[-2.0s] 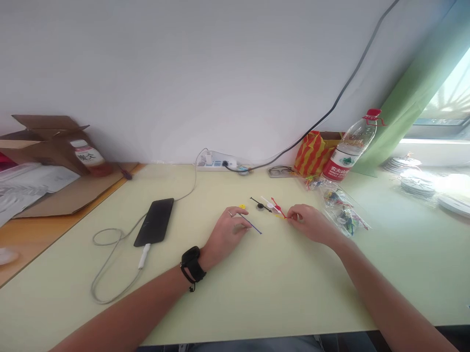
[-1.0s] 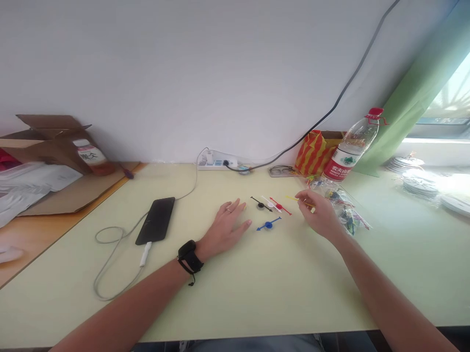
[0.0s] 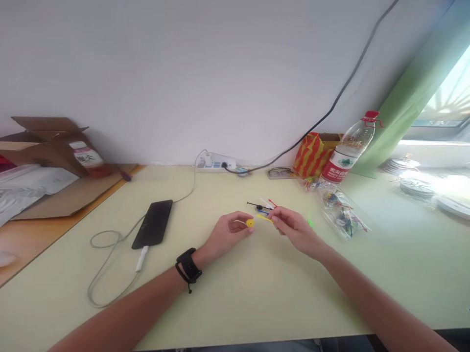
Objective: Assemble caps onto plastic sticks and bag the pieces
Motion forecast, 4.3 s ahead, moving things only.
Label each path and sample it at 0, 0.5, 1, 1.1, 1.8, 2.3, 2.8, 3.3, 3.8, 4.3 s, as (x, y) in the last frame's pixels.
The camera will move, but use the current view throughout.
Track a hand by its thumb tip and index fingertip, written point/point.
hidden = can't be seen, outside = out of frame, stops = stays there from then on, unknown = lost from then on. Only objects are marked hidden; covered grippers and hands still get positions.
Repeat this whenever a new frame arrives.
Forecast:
yellow round cap: (250, 223) (256, 230) (254, 229) (254, 229) (255, 232) (256, 234) (241, 217) (237, 211) (246, 215) (252, 218)
yellow plastic arrow stick: (265, 219) (252, 230) (251, 232) (252, 231) (255, 233) (256, 234) (244, 217) (237, 211) (246, 216) (252, 219)
green plastic spinner arrow: (310, 224) (310, 224) (310, 224) (310, 224) (310, 224) (310, 224) (307, 223) (262, 238) stops
left hand: (256, 230)/(254, 222) (261, 236)/(264, 231) (260, 236)/(262, 229) (260, 236)/(261, 229) (259, 238)/(261, 231) (262, 240)/(260, 238) (250, 220)/(246, 219) (243, 214)/(238, 213) (243, 212)/(249, 212) (252, 221)/(252, 216)
right hand: (273, 218)/(268, 221) (263, 231)/(261, 230) (264, 233)/(262, 234) (265, 232)/(263, 234) (266, 233)/(266, 230) (266, 235)/(266, 231) (318, 222)/(310, 222) (265, 240)/(263, 242) (267, 228)/(260, 219) (268, 224)/(275, 190)

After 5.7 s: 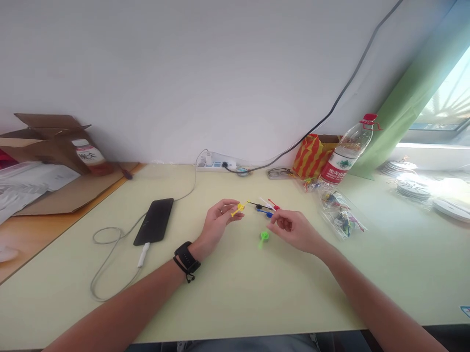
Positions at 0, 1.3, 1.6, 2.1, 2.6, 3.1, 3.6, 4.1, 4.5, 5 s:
blue plastic spinner arrow: (269, 215) (269, 215) (269, 215) (269, 215) (269, 215) (269, 215) (264, 223) (265, 221) (262, 225) (258, 230)
yellow round cap: (240, 207) (251, 216) (252, 214) (246, 209) (242, 211) (246, 218) (246, 222) (246, 224) (243, 227) (241, 231)
yellow plastic arrow stick: (239, 208) (251, 217) (252, 214) (246, 209) (242, 211) (245, 219) (246, 223) (245, 226) (245, 228) (242, 232)
green plastic spinner arrow: (264, 236) (264, 236) (264, 236) (264, 236) (259, 235) (265, 228) (260, 229) (257, 228) (266, 231) (265, 223)
black plastic spinner arrow: (259, 206) (259, 206) (259, 206) (259, 206) (259, 206) (259, 206) (246, 206) (254, 215) (257, 217) (258, 222)
white plastic spinner arrow: (268, 204) (268, 204) (268, 204) (268, 204) (268, 204) (268, 204) (251, 213) (252, 221) (251, 224) (249, 225)
red plastic spinner arrow: (276, 207) (276, 207) (276, 207) (276, 207) (276, 207) (277, 208) (258, 216) (258, 221) (258, 228) (252, 238)
left hand: (239, 207)/(239, 205) (251, 219)/(251, 213) (251, 219)/(250, 213) (247, 213)/(246, 208) (241, 208)/(241, 210) (246, 220)/(249, 218) (254, 238)/(253, 210) (256, 241)/(259, 214) (254, 236)/(260, 216) (253, 245)/(259, 216)
right hand: (269, 226)/(274, 229) (266, 224)/(268, 195) (274, 214)/(289, 243) (275, 213)/(280, 237) (263, 237)/(261, 237) (269, 221)/(270, 204) (264, 235)/(257, 215) (266, 231)/(258, 217) (267, 236)/(258, 211) (264, 230)/(266, 225)

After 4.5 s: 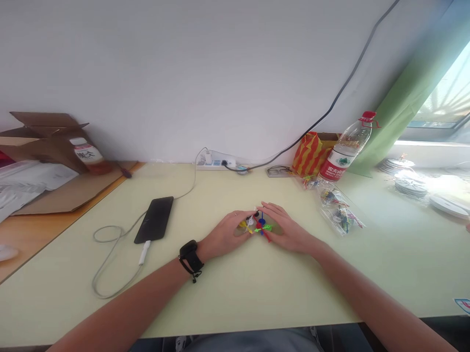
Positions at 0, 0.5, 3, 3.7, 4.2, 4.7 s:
red plastic spinner arrow: (258, 225) (252, 234) (251, 235) (267, 241) (260, 236) (260, 236)
left hand: (254, 233)/(259, 213) (253, 242)/(259, 213) (247, 240)/(259, 213) (276, 242)/(286, 219) (250, 176)/(251, 156) (248, 173)/(243, 176)
right hand: (266, 233)/(258, 209) (264, 227)/(266, 223) (292, 189)/(286, 185) (258, 181)/(255, 178) (264, 174)/(262, 176) (267, 180)/(264, 171)

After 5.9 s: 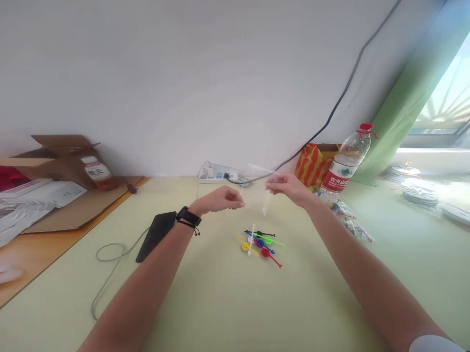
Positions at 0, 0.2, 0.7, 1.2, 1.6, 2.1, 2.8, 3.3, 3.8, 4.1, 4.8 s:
small clear plastic bag: (256, 189) (257, 184) (255, 184) (256, 188) (259, 190) (259, 191) (259, 192) (257, 199) (258, 204) (259, 207) (253, 213)
left hand: (247, 206)/(243, 209) (250, 204)/(249, 200) (248, 199)/(248, 194) (251, 197)/(247, 199) (251, 195)/(251, 200) (254, 196)/(252, 202) (254, 195)/(251, 201) (259, 195)/(268, 197) (263, 198)/(274, 193) (265, 204)/(275, 195) (251, 218)/(267, 207)
right hand: (267, 186)/(268, 186) (266, 183)/(266, 183) (259, 204)/(259, 204) (265, 188)/(263, 179) (269, 189)/(270, 189) (270, 192)/(267, 193) (271, 195)/(266, 195) (264, 206)/(254, 202) (271, 226)/(252, 212) (276, 243)/(247, 219) (286, 252)/(245, 219)

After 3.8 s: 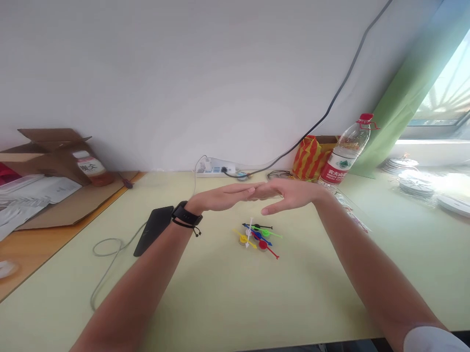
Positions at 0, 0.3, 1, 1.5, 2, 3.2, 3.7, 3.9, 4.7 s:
small clear plastic bag: (254, 198) (255, 201) (249, 206) (250, 205) (251, 200) (255, 181) (251, 184) (251, 181) (250, 186)
left hand: (259, 191)/(271, 186) (261, 197)/(271, 188) (247, 212)/(264, 200) (248, 219)/(263, 195) (243, 212)/(253, 190) (250, 204)/(254, 165) (252, 207)/(245, 156) (245, 192)/(236, 158) (252, 209)/(254, 176)
right hand: (266, 219)/(248, 205) (271, 236)/(243, 213) (281, 245)/(241, 213) (282, 224)/(258, 212) (278, 203)/(262, 203) (273, 165)/(268, 166) (278, 157)/(267, 154) (280, 157)/(272, 155) (264, 166)/(258, 167)

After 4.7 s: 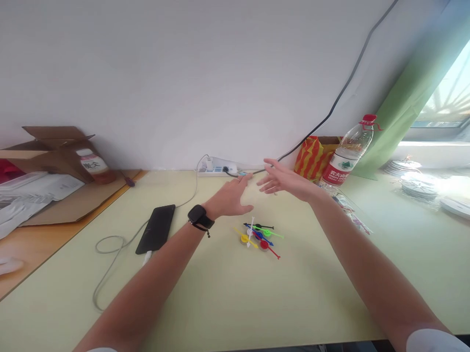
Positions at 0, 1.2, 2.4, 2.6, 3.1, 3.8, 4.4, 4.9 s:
black plastic spinner arrow: (258, 226) (258, 226) (259, 223) (266, 197) (263, 178) (251, 198) (252, 201) (249, 202)
white plastic spinner arrow: (250, 232) (270, 168) (225, 207) (225, 207) (232, 209) (238, 212) stops
small clear plastic bag: (252, 186) (242, 192) (241, 198) (241, 198) (244, 200) (245, 204) stops
left hand: (254, 209)/(255, 175) (238, 201)/(244, 194) (239, 201)/(244, 196) (239, 199)/(245, 197) (245, 200)/(253, 201) (250, 203)/(259, 204) stops
right hand: (266, 166)/(260, 167) (288, 171)/(285, 168) (271, 222)/(272, 220) (275, 194)/(276, 195) (275, 175)/(273, 173) (261, 191)/(258, 192) (262, 194)/(260, 193) (259, 198)/(261, 196)

